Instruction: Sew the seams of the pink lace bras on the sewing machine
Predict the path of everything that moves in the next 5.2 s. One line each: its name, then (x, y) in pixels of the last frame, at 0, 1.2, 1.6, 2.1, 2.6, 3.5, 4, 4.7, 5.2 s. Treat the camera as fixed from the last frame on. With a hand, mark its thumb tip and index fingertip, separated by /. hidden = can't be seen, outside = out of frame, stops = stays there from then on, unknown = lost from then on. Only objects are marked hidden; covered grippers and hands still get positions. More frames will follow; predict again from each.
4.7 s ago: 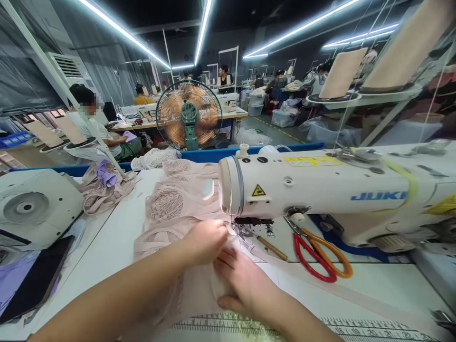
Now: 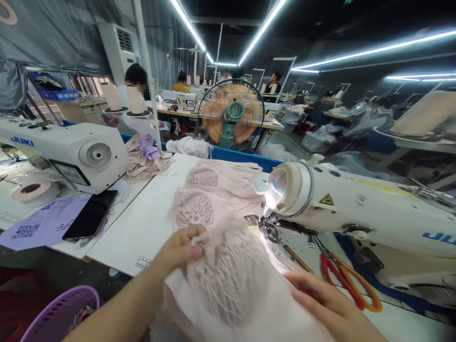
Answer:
pink lace bra: (232, 280) (208, 221) (206, 216) (212, 215) (212, 211) (203, 208) (197, 219) (208, 239) (203, 230)
left hand: (204, 252)/(203, 248) (264, 253)/(261, 234) (265, 242)/(261, 227) (246, 255)/(260, 244) (246, 238)/(259, 239) (242, 224)/(250, 223) (167, 234)/(182, 231) (188, 209)/(187, 217) (248, 232)/(250, 225)

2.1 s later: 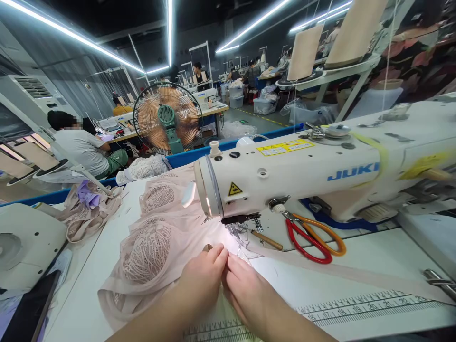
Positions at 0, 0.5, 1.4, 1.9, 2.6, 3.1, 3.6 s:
pink lace bra: (162, 252) (159, 250) (155, 246) (160, 257) (169, 282) (167, 269) (166, 261)
left hand: (215, 274)/(227, 251) (209, 255)/(223, 247) (203, 239)/(212, 231) (123, 303)/(147, 282) (138, 257)/(142, 266) (212, 244)/(213, 234) (216, 247)/(217, 248)
right hand: (227, 283)/(211, 264) (234, 292)/(221, 281) (184, 335)/(187, 332) unknown

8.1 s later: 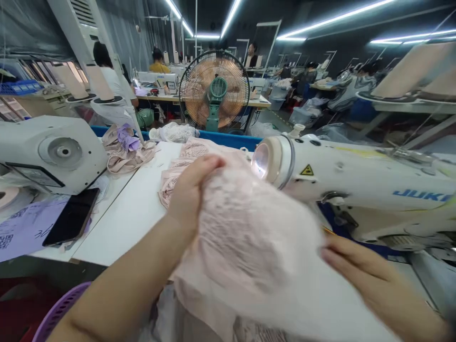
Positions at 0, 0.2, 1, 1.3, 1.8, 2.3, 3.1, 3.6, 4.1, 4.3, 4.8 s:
pink lace bra: (246, 242) (198, 221) (192, 203) (193, 204) (194, 202) (196, 199) (193, 194) (194, 200) (196, 235) (199, 222) (193, 204)
left hand: (219, 159)/(229, 169) (190, 180)/(188, 182) (249, 241)/(245, 219) (254, 227)/(248, 211) (248, 219)/(246, 218) (238, 227)/(251, 223) (235, 204)/(244, 202) (188, 212)/(196, 203) (183, 197)/(178, 202) (181, 194)/(180, 196) (243, 192)/(240, 192)
right hand: (298, 245)/(290, 247) (258, 227)/(249, 223) (268, 266)/(257, 249) (267, 266)/(258, 247) (253, 255)/(246, 235) (258, 251)/(248, 234) (271, 256)/(260, 242) (190, 269)/(193, 271) (281, 266)/(277, 283) (261, 239)/(252, 244) (216, 262)/(212, 240)

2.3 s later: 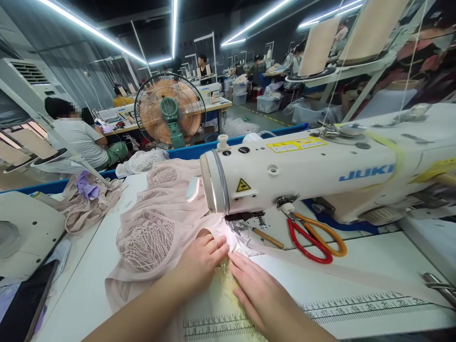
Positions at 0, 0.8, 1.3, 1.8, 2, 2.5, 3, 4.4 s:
pink lace bra: (160, 243) (159, 236) (163, 243) (155, 302) (168, 272) (163, 247) (161, 254) (169, 243)
left hand: (216, 259)/(230, 248) (210, 229)/(219, 223) (156, 261)/(167, 244) (136, 253)/(138, 257) (142, 244)/(143, 246) (215, 212)/(214, 212) (219, 256)/(225, 250) (220, 241)/(223, 233)
right hand: (241, 287)/(227, 266) (255, 289)/(242, 272) (172, 340)/outside (259, 312)/(259, 341) (240, 269)/(233, 279) (199, 318)/(191, 287) (213, 314)/(199, 280) (249, 297)/(233, 271)

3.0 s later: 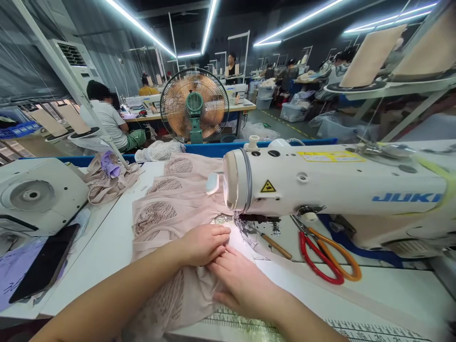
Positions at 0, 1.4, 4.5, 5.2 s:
pink lace bra: (171, 236) (179, 228) (177, 182) (177, 182)
pink lace bra: hidden hidden outside (171, 237)
left hand: (225, 249)/(231, 245) (227, 236)/(231, 230) (117, 311)/(151, 269) (221, 254)/(231, 248)
right hand: (213, 300)/(203, 267) (248, 293)/(236, 266) unknown

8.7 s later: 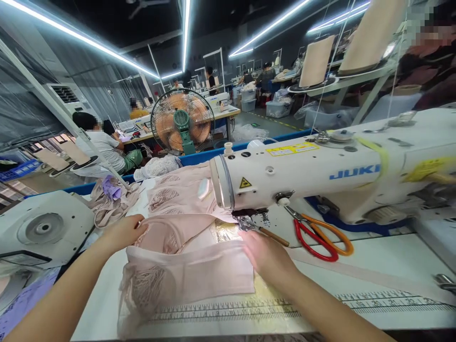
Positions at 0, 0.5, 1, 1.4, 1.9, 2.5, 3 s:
pink lace bra: (178, 255) (177, 235) (178, 231) stops
left hand: (152, 224)/(149, 226) (227, 216)/(226, 217) (228, 246)/(235, 235) (231, 242)/(231, 231) (232, 236)/(231, 235) (236, 238)/(236, 228) (236, 237)/(236, 230)
right hand: (252, 244)/(242, 239) (221, 270)/(223, 247) (227, 258)/(224, 240) (253, 283)/(245, 263) (250, 285)/(241, 265) (258, 283)/(248, 259) (258, 284)/(246, 261)

